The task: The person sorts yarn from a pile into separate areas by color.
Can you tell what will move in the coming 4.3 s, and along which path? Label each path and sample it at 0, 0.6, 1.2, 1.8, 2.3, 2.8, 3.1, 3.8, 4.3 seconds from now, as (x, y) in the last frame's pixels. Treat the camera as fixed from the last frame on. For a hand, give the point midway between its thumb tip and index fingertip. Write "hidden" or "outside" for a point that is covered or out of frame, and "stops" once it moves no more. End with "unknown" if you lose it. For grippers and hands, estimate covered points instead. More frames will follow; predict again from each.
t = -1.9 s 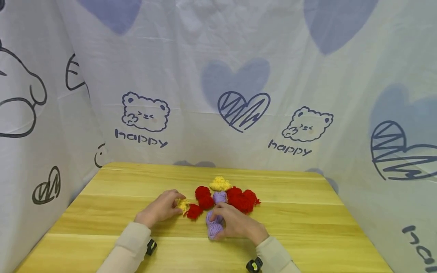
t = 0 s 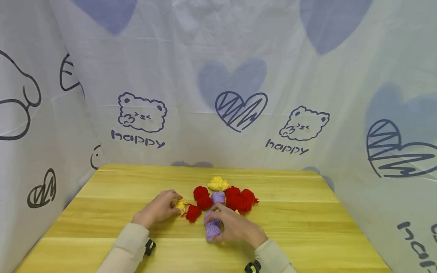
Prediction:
purple yarn bunch: (212, 227) (214, 226) (218, 219) (219, 214) (224, 208) (235, 202) (240, 201) (251, 199) (261, 197)
right hand: (207, 228) (208, 228) (214, 219) (216, 210) (222, 205) (232, 200) (237, 199) (247, 197) (257, 196)

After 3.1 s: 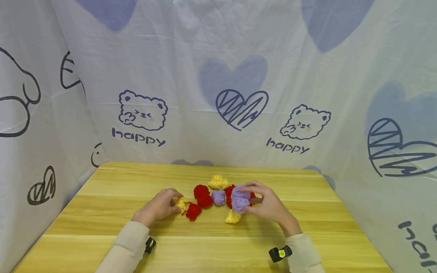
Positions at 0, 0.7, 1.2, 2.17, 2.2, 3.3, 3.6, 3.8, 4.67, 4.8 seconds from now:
purple yarn bunch: (240, 199) (251, 198) (262, 196) (282, 197) (283, 197) (305, 203) (310, 204) (313, 206) (323, 212) (321, 211)
right hand: (237, 197) (248, 196) (257, 195) (277, 195) (277, 195) (297, 199) (302, 201) (305, 203) (313, 210) (310, 209)

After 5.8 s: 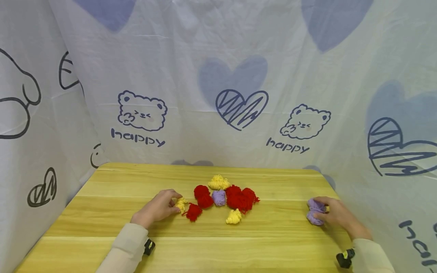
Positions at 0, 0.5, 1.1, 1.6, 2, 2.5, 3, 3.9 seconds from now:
frayed yellow yarn clump: (181, 205) (181, 204) (180, 205) (178, 204) (175, 204) (168, 203) (160, 204) (148, 204)
left hand: (182, 200) (182, 200) (181, 200) (179, 200) (176, 200) (170, 199) (163, 199) (151, 201)

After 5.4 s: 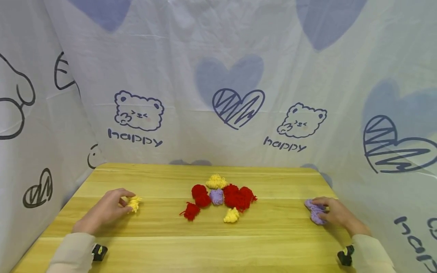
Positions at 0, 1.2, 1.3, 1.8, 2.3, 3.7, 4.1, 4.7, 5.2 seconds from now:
frayed yellow yarn clump: (134, 203) (122, 201) (122, 199) (123, 193) stops
left hand: (137, 200) (125, 197) (126, 195) (127, 190) (128, 186) (139, 179) (155, 180) (178, 186) (189, 193)

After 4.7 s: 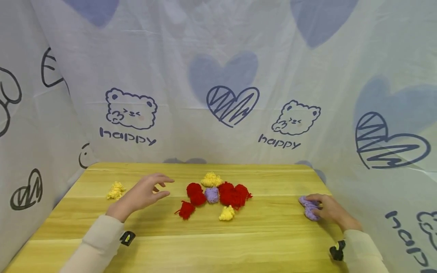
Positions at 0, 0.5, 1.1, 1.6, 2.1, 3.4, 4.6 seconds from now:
left hand: (173, 186) (184, 191) (192, 196) (209, 203) (221, 208) (221, 214) (219, 213)

